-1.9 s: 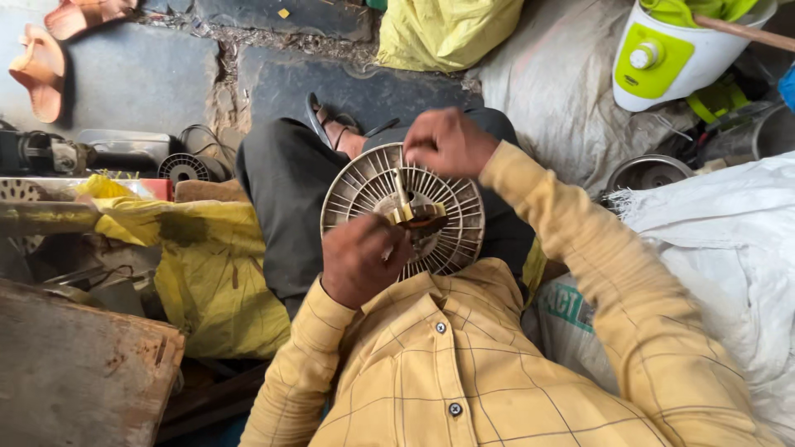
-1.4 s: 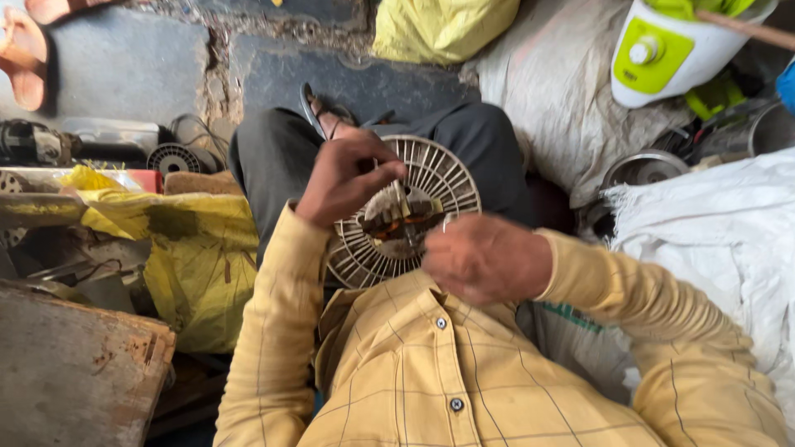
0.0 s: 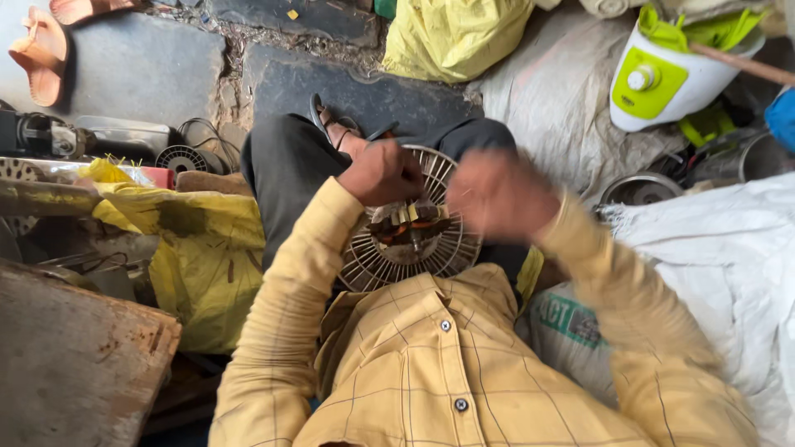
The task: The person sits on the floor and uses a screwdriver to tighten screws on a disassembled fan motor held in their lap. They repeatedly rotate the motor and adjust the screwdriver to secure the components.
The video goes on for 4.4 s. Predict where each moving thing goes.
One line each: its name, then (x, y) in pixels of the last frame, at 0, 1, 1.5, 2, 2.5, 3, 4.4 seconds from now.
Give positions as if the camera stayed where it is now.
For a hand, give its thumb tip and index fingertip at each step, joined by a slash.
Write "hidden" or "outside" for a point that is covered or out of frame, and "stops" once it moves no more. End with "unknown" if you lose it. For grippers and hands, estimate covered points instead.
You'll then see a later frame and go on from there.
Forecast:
left hand: (429, 188)/(419, 178) (408, 229)/(405, 220) (397, 234)/(406, 219) (393, 205)/(386, 183) (412, 195)/(411, 188) (396, 222)/(391, 217) (408, 217)/(408, 207)
right hand: (446, 203)/(459, 200) (445, 193)/(454, 175) (427, 230)/(433, 216) (414, 200)/(402, 199) (442, 248)/(457, 248) (411, 142)/(416, 139) (450, 267)/(454, 266)

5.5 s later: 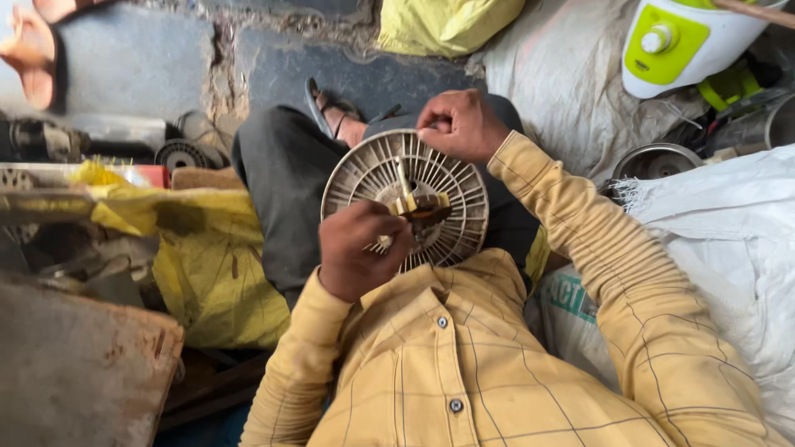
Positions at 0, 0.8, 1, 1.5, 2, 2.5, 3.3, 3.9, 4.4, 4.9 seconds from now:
thin copper wire: hidden hidden (453, 117) (435, 174) (452, 133) hidden hidden hidden (441, 124) hidden
left hand: (404, 222)/(393, 221) (402, 230)/(397, 229) (417, 171)/(403, 167) (423, 249)/(431, 236) (424, 177)/(414, 169) (413, 236)/(415, 228) (424, 237)/(421, 229) (419, 180)/(420, 173) (427, 178)/(411, 174) (418, 234)/(423, 230)
right hand: (417, 133)/(421, 131) (413, 138)/(416, 136) (462, 94)/(469, 91) (452, 165)/(454, 157) (458, 122)/(467, 124) (416, 180)/(418, 178) (422, 181)/(422, 175) (458, 274)/(459, 265) (451, 101)/(456, 98) (439, 215)/(447, 214)

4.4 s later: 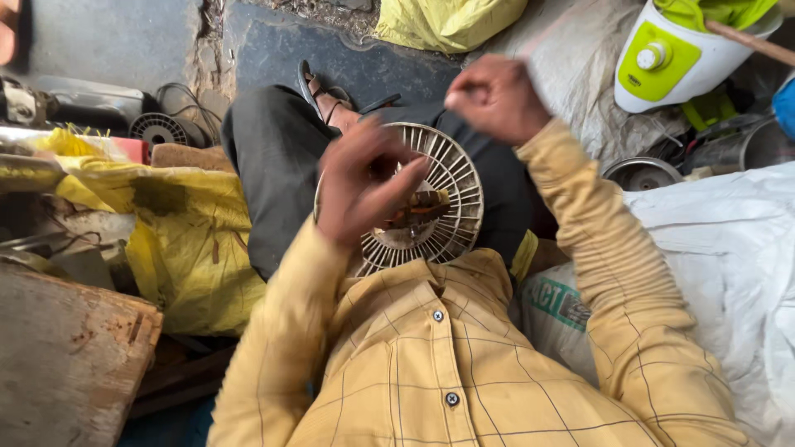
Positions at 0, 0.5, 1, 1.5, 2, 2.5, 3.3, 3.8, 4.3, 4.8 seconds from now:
thin copper wire: (439, 122) hidden hidden hidden hidden (458, 113) hidden hidden hidden hidden
left hand: (424, 175)/(408, 170) (411, 231)/(416, 226) (423, 171)/(415, 164) (405, 224)/(394, 223) (416, 184)/(415, 174) (421, 165)/(412, 159) (408, 226)/(405, 215) (403, 226)/(397, 223) (410, 166)/(410, 161) (399, 222)/(389, 221)
right hand: (450, 99)/(455, 97) (434, 213)/(441, 213) (458, 170)/(469, 169) (405, 134)/(411, 132) (437, 252)/(446, 253) (468, 85)/(476, 89) (421, 136)/(427, 133) (424, 115)/(429, 112) (442, 218)/(432, 214) (410, 141)/(415, 135)

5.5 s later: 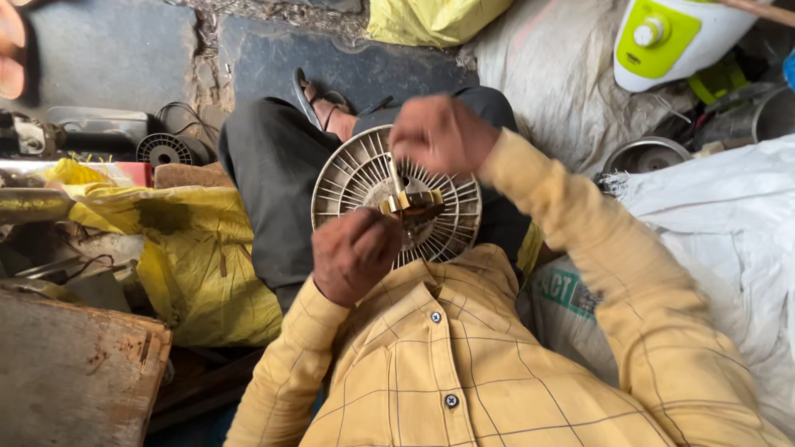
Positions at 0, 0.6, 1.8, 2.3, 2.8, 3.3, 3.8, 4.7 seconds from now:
left hand: (406, 231)/(402, 228) (395, 184)/(398, 168) (407, 178)/(404, 171) (410, 179)/(398, 173) (414, 217)/(407, 214) (420, 165)/(413, 157) (397, 215)/(392, 212) (397, 197)/(386, 193)
right hand: (404, 151)/(410, 151) (445, 279)/(445, 267) (443, 258)/(451, 253) (445, 97)/(447, 95) (435, 221)/(437, 215) (446, 166)/(468, 167) (406, 124)/(411, 121) (420, 122)/(419, 117)

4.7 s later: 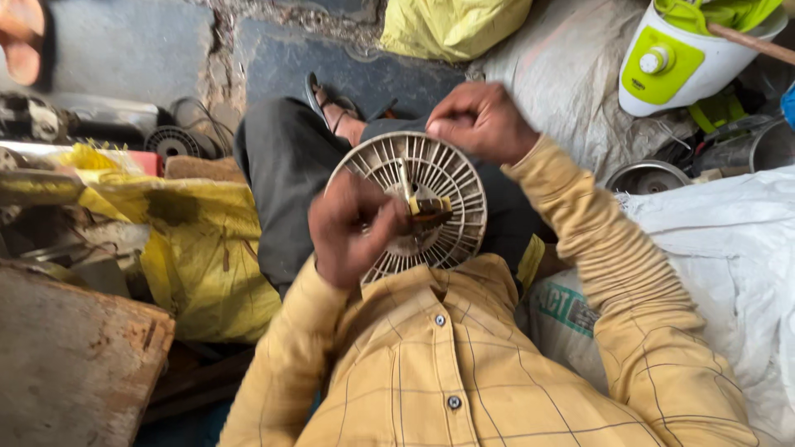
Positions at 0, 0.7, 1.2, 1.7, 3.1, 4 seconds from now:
left hand: (405, 202)/(394, 197) (424, 244)/(432, 228) (435, 166)/(426, 156) (404, 224)/(410, 212) (396, 214)/(386, 207) (401, 192)/(394, 188)
right hand: (430, 131)/(429, 126) (425, 179)/(424, 171) (467, 128)/(474, 124) (456, 212)/(471, 212) (424, 138)/(426, 137) (431, 130)/(436, 128)

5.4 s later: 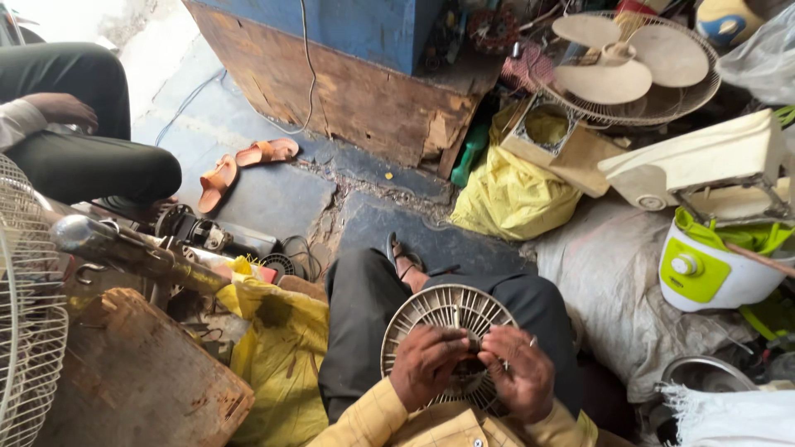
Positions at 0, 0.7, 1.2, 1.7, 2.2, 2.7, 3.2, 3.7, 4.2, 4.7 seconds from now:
fan motor stator on round white grille: (470, 349) (467, 352) (457, 357) (463, 359) (459, 359) (463, 358) (456, 363) (463, 356) (460, 357) (458, 361)
left hand: (458, 356)/(464, 344) (456, 361)/(461, 341) (457, 320)/(453, 311) (471, 355)/(475, 339) (475, 323)/(468, 316) (459, 382)/(454, 378) (466, 329)/(465, 320) (455, 340)/(446, 336) (459, 373)/(458, 365) (479, 318)/(465, 309)
right hand: (482, 353)/(489, 340) (487, 347)/(484, 334) (474, 315)/(472, 313) (498, 397)/(493, 389) (509, 284)/(516, 283) (470, 314)/(472, 312) (496, 389)/(510, 393) (482, 283)/(492, 281) (474, 343)/(476, 339) (518, 300)/(525, 300)

